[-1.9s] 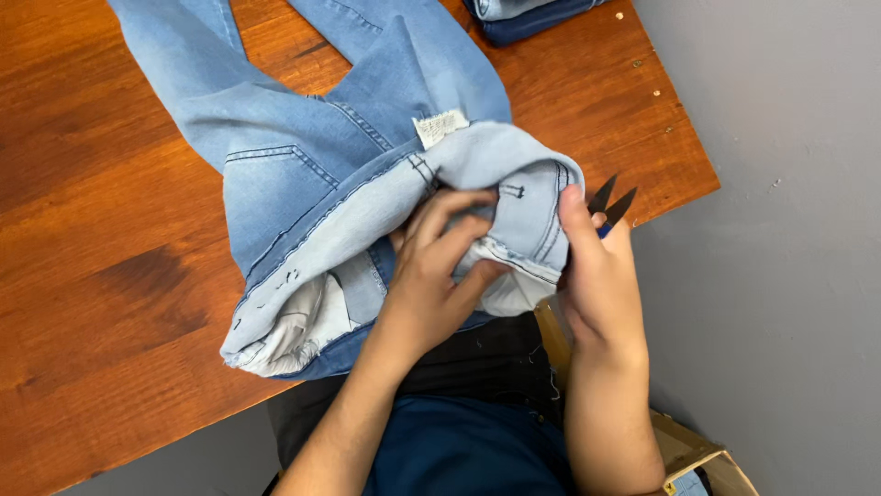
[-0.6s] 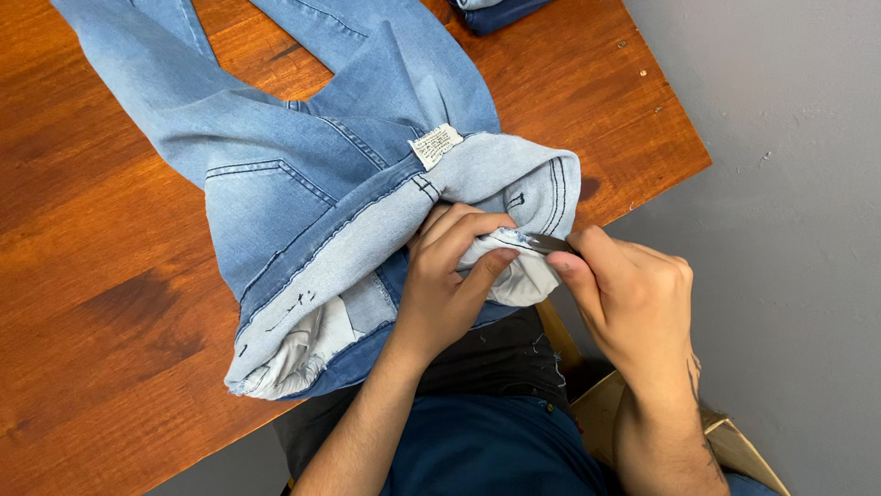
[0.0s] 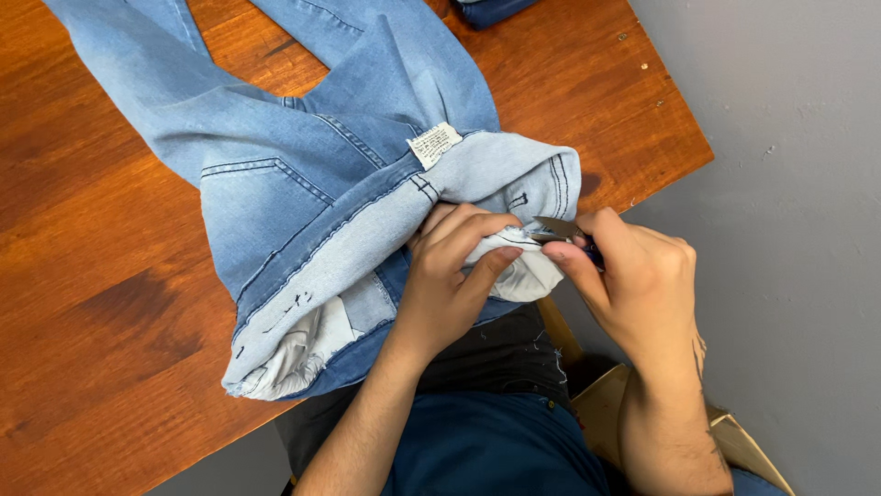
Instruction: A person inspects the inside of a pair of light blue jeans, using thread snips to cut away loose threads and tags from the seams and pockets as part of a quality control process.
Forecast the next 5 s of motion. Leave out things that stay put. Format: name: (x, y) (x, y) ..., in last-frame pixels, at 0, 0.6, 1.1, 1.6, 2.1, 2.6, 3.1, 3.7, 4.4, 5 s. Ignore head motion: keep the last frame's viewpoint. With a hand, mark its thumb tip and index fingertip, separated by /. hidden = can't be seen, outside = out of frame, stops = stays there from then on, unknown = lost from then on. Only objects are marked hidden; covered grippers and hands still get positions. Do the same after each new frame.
blue-handled thread snips: (584, 244) (583, 242) (574, 248) (598, 235) (570, 239) (571, 238) (567, 241) (562, 238) (559, 236) (639, 232)
left hand: (517, 248)/(521, 236) (520, 249)/(523, 234) (522, 252)/(526, 236) (503, 236)/(506, 223) (513, 245)/(515, 231) (511, 246)/(518, 232) (515, 246)/(526, 224) (517, 245)/(526, 224) (517, 245)/(529, 222) (518, 248)/(521, 232)
right hand: (551, 247)/(590, 255) (550, 241)/(588, 251) (541, 249)/(589, 265) (575, 234)/(623, 270) (538, 248)/(597, 256) (538, 249)/(574, 248) (537, 256)/(565, 245) (530, 250)/(562, 246) (533, 250)/(566, 242) (621, 240)/(626, 243)

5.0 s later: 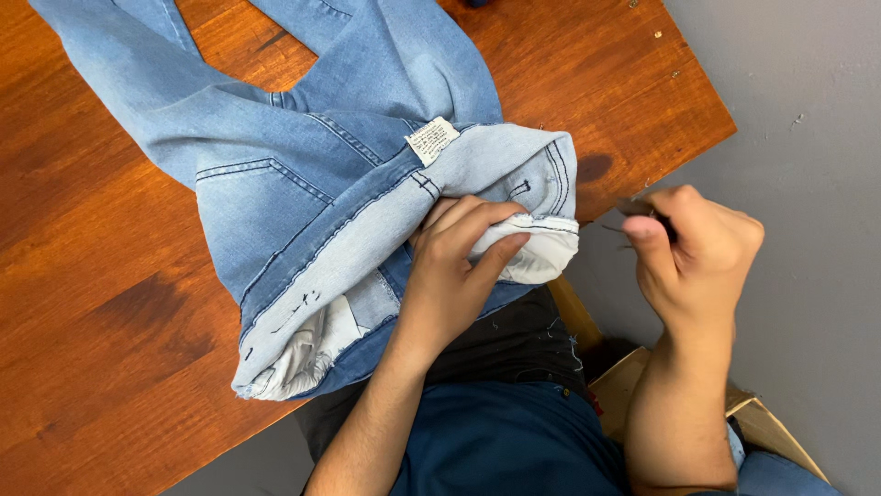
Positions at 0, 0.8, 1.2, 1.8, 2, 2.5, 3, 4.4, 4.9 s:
light blue jeans: (344, 190) (341, 187) (343, 192) (347, 187) (354, 187) (342, 187) (381, 169) stops
blue-handled thread snips: (652, 216) (866, 216) (594, 246) (616, 272) (600, 259) (626, 237) (662, 118) (594, 134) (594, 152)
left hand: (523, 239)/(526, 222) (533, 252)/(505, 203) (481, 273)/(463, 244) (512, 259)/(474, 193) (508, 250)/(468, 190) (508, 260)/(460, 184) (465, 234)/(476, 237) (466, 225)/(454, 206) (507, 226)/(488, 201)
right hand: (632, 227)/(639, 228) (826, 193)/(815, 223) (552, 252)/(546, 235) (551, 257)/(553, 256) (542, 259)/(550, 242) (561, 217)/(559, 215) (614, 99)/(627, 144) (564, 112)/(564, 165) (564, 125)/(557, 181)

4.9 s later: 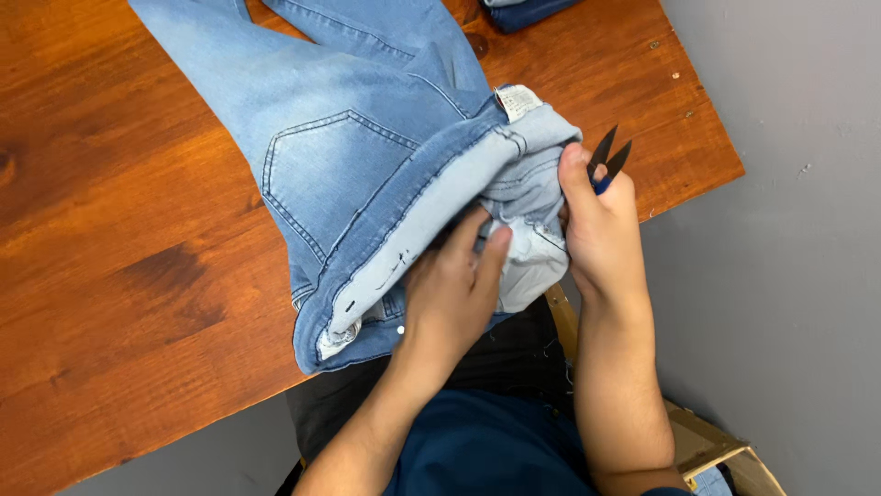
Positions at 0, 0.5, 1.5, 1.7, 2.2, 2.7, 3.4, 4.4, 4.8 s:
light blue jeans: (402, 168) (409, 167) (404, 177) (402, 178) (401, 180) (403, 180) (401, 176) (398, 178) (357, 201)
blue-handled thread snips: (602, 176) (579, 241) (552, 233) (550, 223) (543, 216) (821, 367) (560, 246) (704, 241) (564, 226)
left hand: (512, 236)/(498, 212) (508, 232)/(504, 228) (511, 246)/(502, 262) (513, 250)/(504, 257) (517, 253)/(508, 254) (479, 241)/(490, 216) (477, 246)/(486, 246) (462, 236)/(468, 182) (300, 264)/(326, 228)
right hand: (575, 148)/(564, 199) (560, 250)/(564, 246) (524, 233)/(571, 262) (528, 231)/(577, 261) (529, 231)/(587, 267) (761, 341)/(818, 400) (502, 238)/(506, 228) (677, 211)/(662, 248) (498, 241)/(535, 154)

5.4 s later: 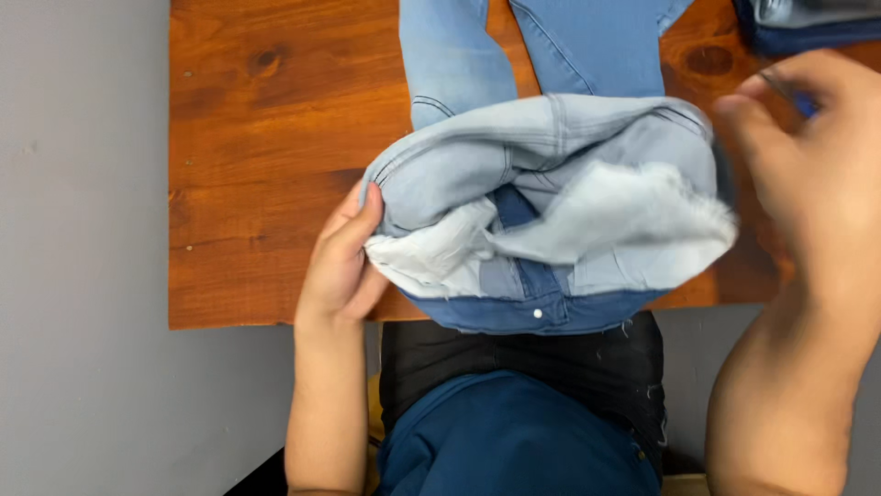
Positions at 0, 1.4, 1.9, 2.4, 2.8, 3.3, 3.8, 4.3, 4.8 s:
light blue jeans: (540, 165) (503, 175) (513, 175) (507, 163) (503, 158) (526, 175) (512, 176) stops
blue-handled thread snips: (801, 102) (472, 277) (555, 219) (669, 138) (639, 140) (540, 297) (513, 259) (513, 299) (508, 299)
left hand: (377, 197)/(408, 170) (319, 226)/(330, 202) (391, 289)/(364, 207) (331, 214)/(361, 187) (353, 280)/(312, 200) (470, 311)/(448, 261) (429, 305)/(424, 277) (440, 300)/(423, 254) (448, 306)/(429, 259)
right hand: (721, 111)/(751, 117) (458, 294)/(465, 239) (465, 254)/(485, 248) (619, 152)/(640, 186) (588, 120)/(602, 136) (496, 292)/(473, 272) (499, 280)/(494, 245) (494, 319)/(525, 318) (494, 313)/(539, 331)

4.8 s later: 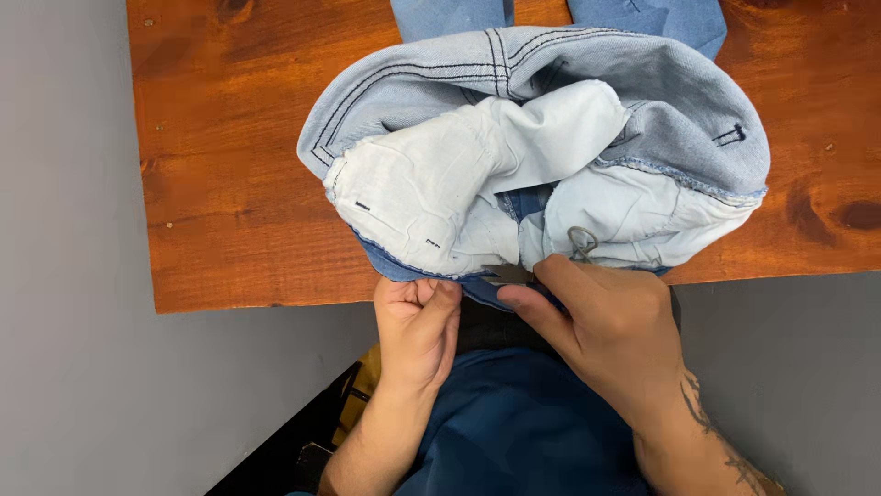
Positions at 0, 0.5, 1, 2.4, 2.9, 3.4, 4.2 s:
light blue jeans: (534, 131) (532, 138) (528, 125) (536, 106) (536, 106) (532, 100) (528, 101)
blue-handled thread snips: (526, 278) (751, 354) (778, 296) (547, 246) (494, 213) (475, 216) (475, 217)
left hand: (456, 284)/(434, 231) (453, 286)/(438, 239) (406, 266)/(358, 209) (446, 257)/(420, 206) (430, 253)/(398, 184) (426, 249)/(393, 178) (435, 250)/(415, 187)
right hand: (511, 295)/(562, 314) (780, 329)/(749, 302) (693, 288)/(703, 274) (490, 273)/(519, 225) (468, 258)/(510, 210) (462, 255)/(506, 217) (463, 253)/(493, 202)

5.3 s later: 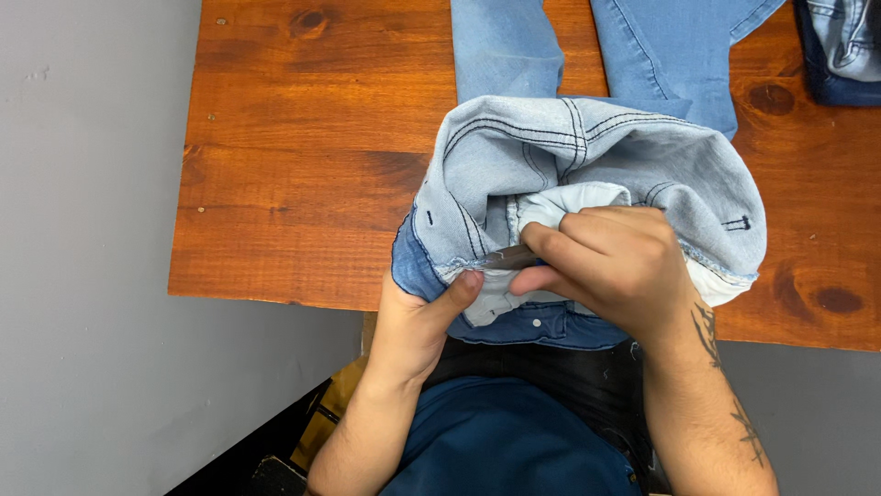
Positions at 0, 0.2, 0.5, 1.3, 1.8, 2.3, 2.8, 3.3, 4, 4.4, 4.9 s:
light blue jeans: (584, 165) (581, 167) (582, 166) (583, 168) (584, 170) (584, 168) (589, 168) (590, 166) (560, 177) (554, 169) (534, 183)
blue-handled thread snips: (523, 256) (547, 264) (529, 259) (545, 260) (540, 260) (578, 285) (547, 284) (544, 283) (580, 277) (491, 233) (512, 332)
left hand: (481, 277)/(460, 213) (476, 274)/(454, 210) (479, 277)/(457, 216) (481, 279)/(457, 215) (482, 281)/(461, 220) (481, 293)/(464, 234) (498, 310)/(485, 318) (497, 307)/(483, 319) (390, 292)/(395, 227) (389, 296)/(399, 239) (325, 232)/(360, 195)
right hand: (514, 290)/(537, 246) (527, 296)/(557, 255) (517, 289)/(547, 253) (523, 296)/(554, 251) (519, 296)/(547, 251) (550, 327)/(578, 267) (526, 323)/(578, 278) (526, 313)/(573, 273) (527, 314)/(550, 259) (466, 266)/(476, 205) (508, 271)/(488, 272)

